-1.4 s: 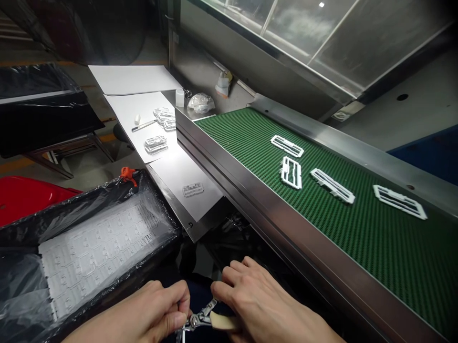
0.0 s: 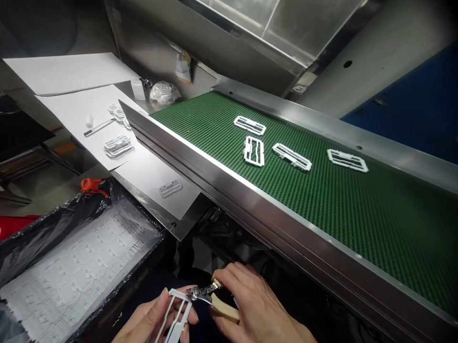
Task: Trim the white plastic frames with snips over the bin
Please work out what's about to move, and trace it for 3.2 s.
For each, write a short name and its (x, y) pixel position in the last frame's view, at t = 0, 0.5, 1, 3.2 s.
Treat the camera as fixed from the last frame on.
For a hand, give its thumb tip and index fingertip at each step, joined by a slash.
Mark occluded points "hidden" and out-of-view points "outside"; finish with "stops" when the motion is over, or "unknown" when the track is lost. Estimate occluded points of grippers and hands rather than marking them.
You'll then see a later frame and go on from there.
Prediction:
metal snips with cream handle: (211, 298) (213, 300) (227, 267) hidden
right hand: (220, 313)/(213, 292) (227, 315)/(223, 302) (218, 282)/(227, 289) unknown

